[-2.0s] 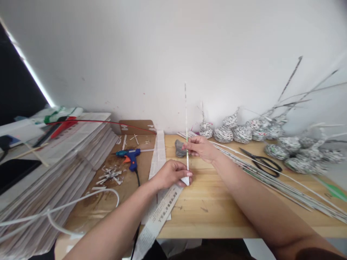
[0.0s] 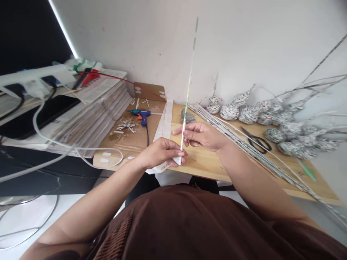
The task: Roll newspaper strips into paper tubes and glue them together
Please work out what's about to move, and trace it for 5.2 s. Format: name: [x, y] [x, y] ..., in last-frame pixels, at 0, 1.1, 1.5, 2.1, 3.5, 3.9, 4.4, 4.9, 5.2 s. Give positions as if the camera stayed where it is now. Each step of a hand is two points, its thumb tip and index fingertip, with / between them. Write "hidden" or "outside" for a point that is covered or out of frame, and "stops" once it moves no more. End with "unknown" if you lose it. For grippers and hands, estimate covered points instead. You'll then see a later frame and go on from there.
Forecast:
rolled newspaper tube: [187, 105] [171, 117] [169, 119] [181, 114] [182, 118] [183, 119] [186, 119] stops
left hand: [186, 154]/[186, 157] [175, 157]/[176, 161] [174, 159]/[176, 161] [182, 165]/[183, 164] [184, 169]/[184, 172] stops
right hand: [182, 132]/[177, 136] [187, 118]/[185, 117] [184, 121]/[188, 115] [178, 143]/[172, 148] [177, 150]/[181, 152] [178, 148]/[182, 149] [179, 150]/[178, 152] [181, 145]/[184, 147] [180, 146]/[184, 148]

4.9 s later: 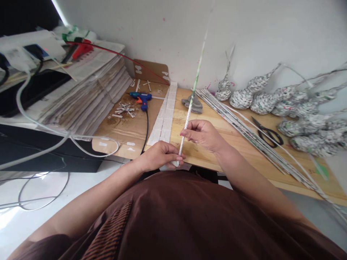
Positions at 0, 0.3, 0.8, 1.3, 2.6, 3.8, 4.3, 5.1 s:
rolled newspaper tube: [191, 103] [191, 102] [192, 101] [196, 103] [200, 102] [246, 117] [217, 134] [178, 150]
left hand: [184, 159]/[185, 160] [185, 159]/[185, 161] [183, 161]/[184, 162] [183, 161]/[184, 163] [181, 164]/[184, 165] [169, 150]/[168, 145] [153, 120]/[152, 119] [133, 115]/[136, 115]
right hand: [182, 133]/[186, 135] [181, 134]/[186, 136] [180, 139]/[181, 141] [182, 136]/[184, 137] [183, 138]/[184, 137] [185, 141]/[188, 138] [180, 128]/[178, 128] [176, 142]/[174, 154]

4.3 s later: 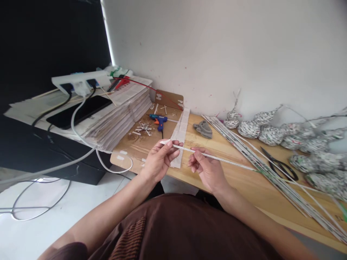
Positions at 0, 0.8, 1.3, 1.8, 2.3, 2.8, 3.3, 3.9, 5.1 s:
rolled newspaper tube: [230, 162] [192, 174] [191, 176] [185, 170] [184, 171] [186, 172] [185, 166] [187, 173] [185, 178]
left hand: [172, 143]/[171, 142] [154, 136]/[158, 137] [151, 135]/[156, 137] [149, 135]/[154, 138] [147, 132]/[152, 136] [143, 131]/[148, 135] [142, 131]/[148, 135] [147, 132]/[152, 138] [154, 137]/[158, 141]
right hand: [196, 152]/[193, 152] [190, 165]/[186, 177] [181, 163]/[176, 174] [176, 163]/[175, 168] [177, 162]/[175, 174] [181, 164]/[177, 175] [182, 165]/[181, 171] [174, 159]/[170, 173] [169, 157]/[169, 168]

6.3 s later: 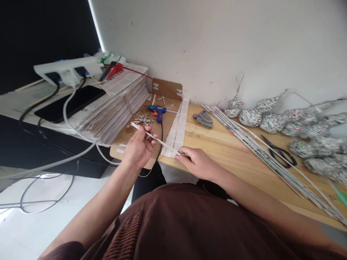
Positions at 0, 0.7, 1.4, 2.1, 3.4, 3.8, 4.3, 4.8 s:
rolled newspaper tube: [183, 157] [191, 164] [189, 165] [183, 167] [187, 173] [183, 161] [190, 167] [190, 164]
left hand: [142, 124]/[148, 129] [138, 120]/[143, 127] [140, 124]/[145, 131] [141, 126]/[146, 133] [145, 130]/[149, 140] [143, 128]/[149, 134] [152, 126]/[158, 134] [149, 125]/[155, 133]
right hand: [177, 158]/[180, 161] [193, 162]/[191, 174] [186, 161]/[182, 172] [176, 156]/[173, 171] [168, 154]/[173, 167] [173, 160]/[176, 158] [175, 150]/[175, 162] [179, 152]/[178, 161]

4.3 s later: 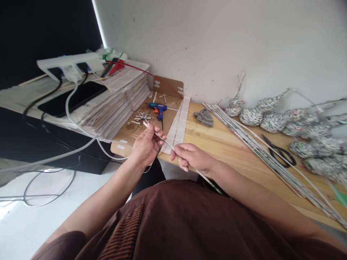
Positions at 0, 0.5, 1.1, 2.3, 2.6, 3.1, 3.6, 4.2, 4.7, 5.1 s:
rolled newspaper tube: [189, 163] [189, 160] [189, 165] [185, 158] [189, 163] [189, 163] [189, 162] [186, 161] [185, 159] [183, 156]
left hand: [152, 122]/[158, 130] [150, 121]/[156, 130] [152, 122]/[157, 132] [157, 128]/[162, 133] [158, 128]/[164, 133] [157, 127]/[162, 132] [156, 128]/[162, 130] [151, 123]/[157, 128] [156, 127]/[162, 133] [153, 125]/[160, 131]
right hand: [175, 147]/[174, 158] [179, 148]/[177, 157] [175, 149]/[175, 158] [170, 147]/[171, 153] [170, 143]/[170, 154] [171, 146]/[171, 154] [170, 145]/[171, 154] [174, 145]/[173, 158] [168, 146]/[169, 153] [169, 150]/[173, 154]

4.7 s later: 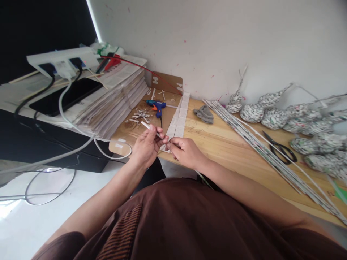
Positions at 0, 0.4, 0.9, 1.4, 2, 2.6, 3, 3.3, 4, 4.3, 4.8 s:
rolled newspaper tube: [184, 157] [182, 154] [181, 154] [188, 156] [187, 159] [185, 160] [185, 160] [184, 160] [189, 164] [187, 157] [184, 154]
left hand: [154, 125]/[160, 131] [151, 123]/[158, 129] [148, 124]/[155, 128] [143, 121]/[151, 125] [143, 120]/[151, 125] [147, 124]/[155, 129] [151, 126]/[158, 131] [153, 127]/[160, 132] [157, 129]/[163, 132] [152, 127]/[159, 129] [146, 123]/[152, 127]
right hand: [167, 145]/[168, 152] [168, 149]/[172, 152] [172, 152]/[173, 152] [184, 150]/[183, 161] [183, 154]/[180, 165] [175, 157]/[176, 163] [173, 154]/[176, 159] [170, 151]/[173, 155] [169, 145]/[169, 155] [173, 144]/[176, 156] [182, 149]/[181, 160]

